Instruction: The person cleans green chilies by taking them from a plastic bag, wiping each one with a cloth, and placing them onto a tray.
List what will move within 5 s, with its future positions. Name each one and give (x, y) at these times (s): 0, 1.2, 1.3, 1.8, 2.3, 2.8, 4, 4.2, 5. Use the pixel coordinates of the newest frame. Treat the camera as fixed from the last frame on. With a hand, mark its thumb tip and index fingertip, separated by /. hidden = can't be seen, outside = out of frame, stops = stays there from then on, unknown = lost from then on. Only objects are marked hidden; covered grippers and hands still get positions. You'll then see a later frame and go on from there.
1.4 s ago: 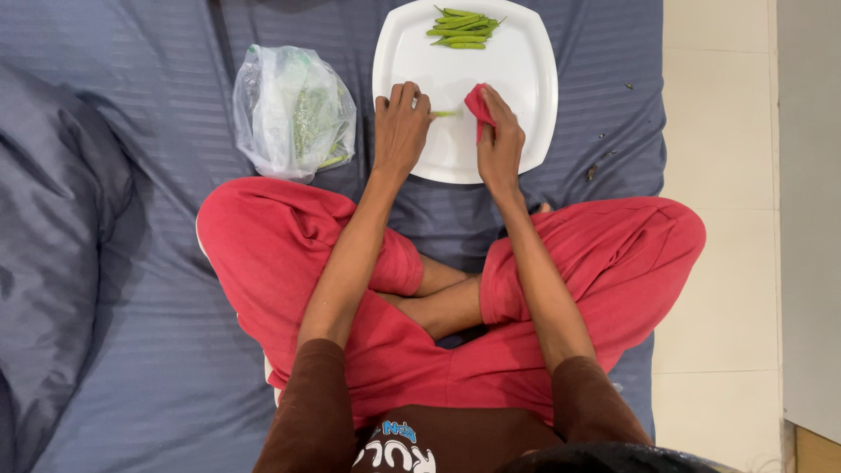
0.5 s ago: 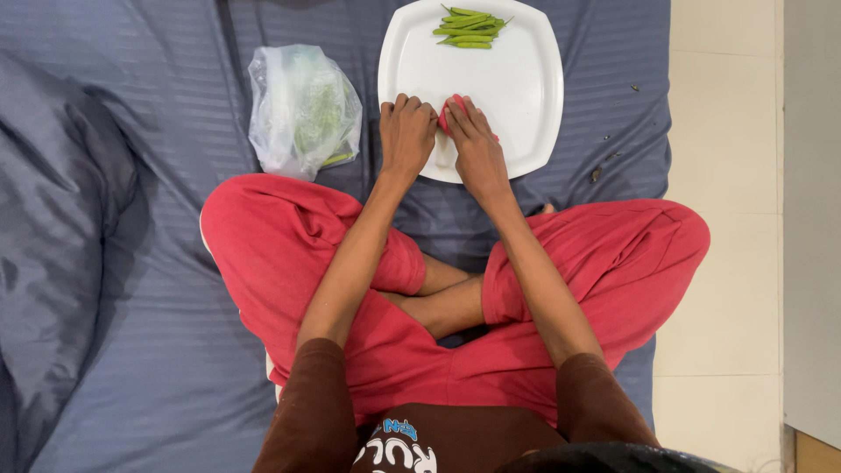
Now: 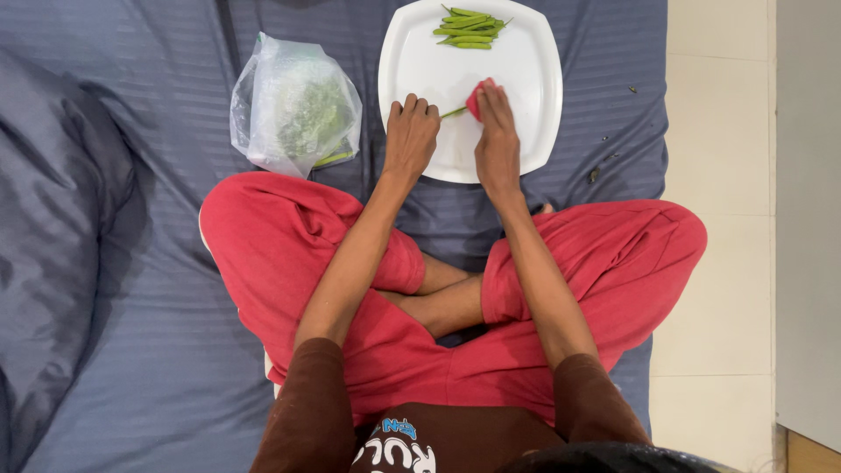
red cloth: (480, 100) (455, 109) (466, 103) (465, 104) (469, 104) (452, 111) (473, 103) (457, 111) (451, 113)
left hand: (426, 122)/(429, 123) (427, 120)/(429, 119) (427, 120)/(430, 121) (439, 122)/(434, 117) (432, 118)/(431, 121) (427, 120)/(431, 119) (445, 121)/(440, 107) (440, 118)/(439, 113) (439, 118)/(435, 116)
right hand: (495, 130)/(483, 91) (478, 140)/(455, 106) (483, 131)/(465, 100) (486, 136)/(466, 96) (486, 133)/(467, 98) (474, 143)/(451, 112) (491, 130)/(478, 93) (470, 139)/(447, 111) (470, 141)/(447, 109)

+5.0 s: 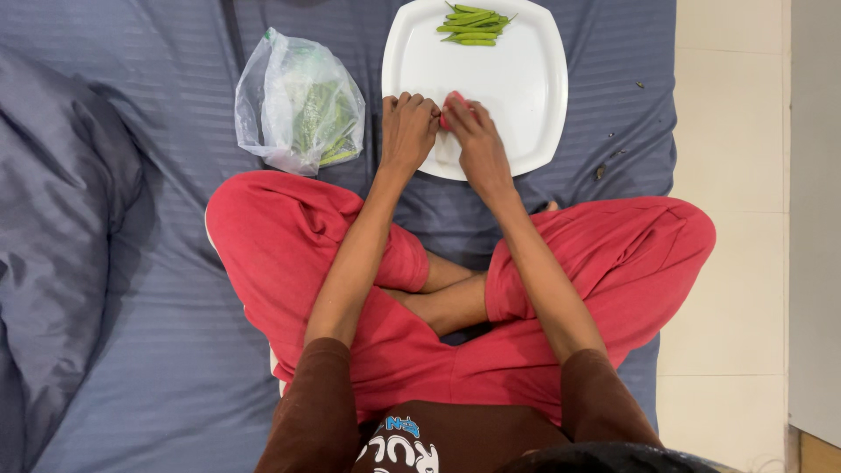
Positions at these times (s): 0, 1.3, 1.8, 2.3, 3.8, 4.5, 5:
red cloth: (451, 110) (488, 104) (458, 111) (459, 106) (483, 103) (493, 107) (477, 112)
right hand: (470, 139)/(447, 107) (498, 137)/(489, 100) (474, 140)/(454, 111) (477, 137)/(457, 100) (499, 130)/(485, 92) (505, 128)/(493, 96) (489, 137)/(475, 105)

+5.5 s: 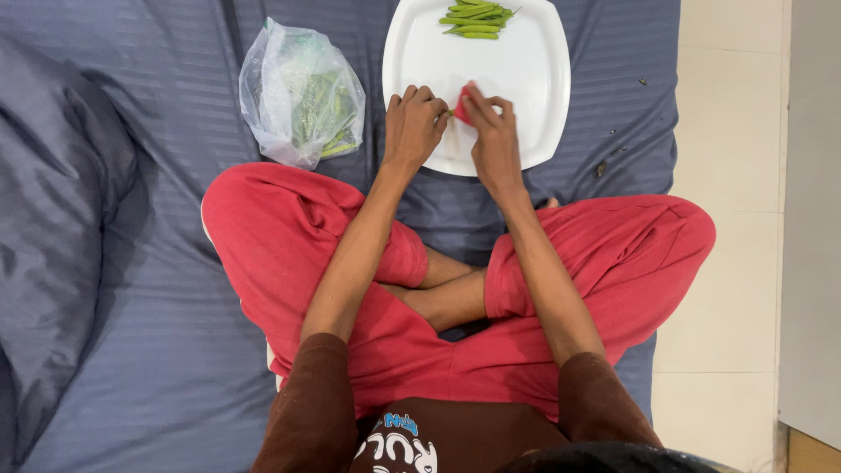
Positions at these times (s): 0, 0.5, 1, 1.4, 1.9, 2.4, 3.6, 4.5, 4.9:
red cloth: (467, 104) (498, 101) (469, 108) (492, 99) (477, 106) (471, 102) (494, 98) (486, 100) (460, 109)
right hand: (484, 133)/(466, 98) (509, 128)/(499, 93) (484, 133)/(466, 102) (508, 129)/(495, 90) (492, 136)/(474, 103) (487, 135)/(469, 97) (506, 123)/(493, 88) (501, 130)/(488, 89) (479, 141)/(454, 110)

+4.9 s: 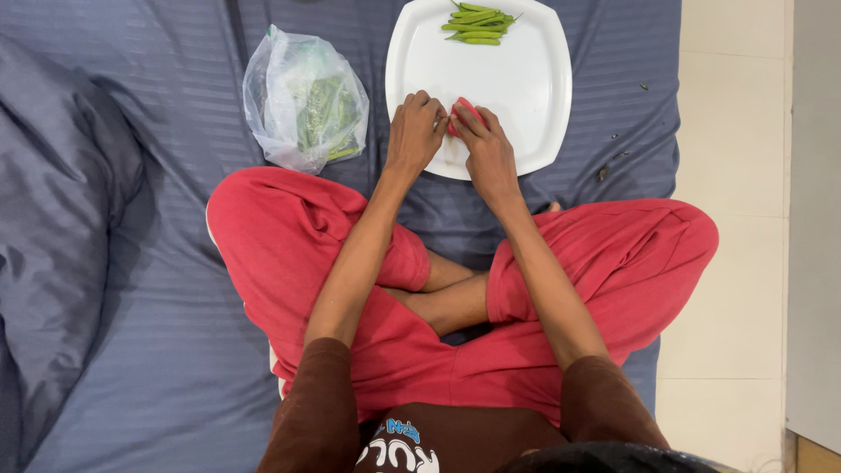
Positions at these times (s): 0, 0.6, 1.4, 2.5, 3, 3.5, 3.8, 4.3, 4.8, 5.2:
red cloth: (461, 116) (485, 105) (497, 111) stops
light green chili: (459, 115) (459, 111) (476, 71) hidden hidden hidden hidden hidden hidden hidden
left hand: (445, 118)/(441, 116) (440, 117)/(437, 116) (451, 84)/(451, 84) (531, 469)/(501, 467) (505, 460)/(526, 459) (251, 93)/(255, 85) (312, 115)/(321, 103) (344, 151)/(304, 65) (307, 131)/(289, 112) (287, 128)/(278, 111)
right hand: (480, 147)/(455, 117) (501, 140)/(488, 96) (507, 140)/(503, 97) (506, 143)/(503, 99) (508, 143)/(506, 98) (509, 136)/(507, 94) stops

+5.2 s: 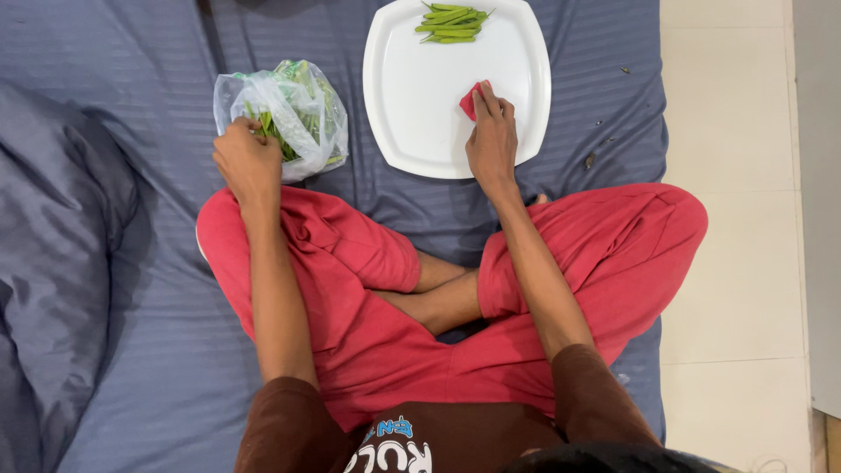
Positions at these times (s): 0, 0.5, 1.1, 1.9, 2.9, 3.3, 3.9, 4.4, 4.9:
red cloth: (472, 102) (471, 101) (473, 98) (449, 108) (432, 118) (470, 108) (444, 116) stops
thin dark green chili: hidden (272, 110) (378, 125) (431, 114) (436, 113) (438, 113) (431, 119) stops
left hand: (265, 140)/(255, 124) (272, 131)/(264, 114) (359, 121)/(352, 112) (422, 118)/(420, 116) stops
right hand: (484, 128)/(479, 92) (484, 128)/(479, 90) (477, 128)/(466, 91) (465, 131)/(449, 98) (452, 141)/(429, 109) (485, 127)/(472, 94) (463, 141)/(441, 108) stops

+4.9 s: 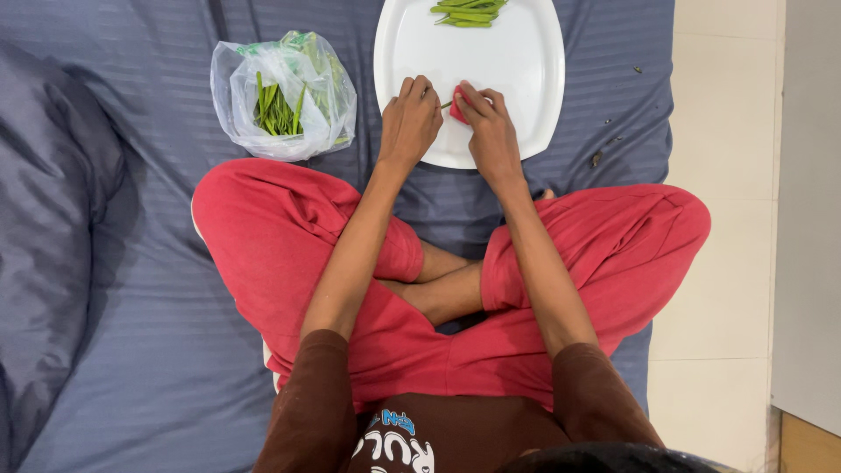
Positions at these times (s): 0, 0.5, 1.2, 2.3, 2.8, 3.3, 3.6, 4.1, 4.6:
red cloth: (463, 104) (490, 99) (481, 95) (453, 103) (484, 99) (464, 104) (485, 101) (464, 100) (460, 99)
right hand: (479, 126)/(458, 93) (504, 124)/(494, 88) (496, 121)/(486, 81) (471, 135)/(449, 104) (499, 123)/(488, 87) (480, 127)/(462, 98) (501, 122)/(488, 90) (480, 121)/(463, 90) (480, 124)/(460, 91)

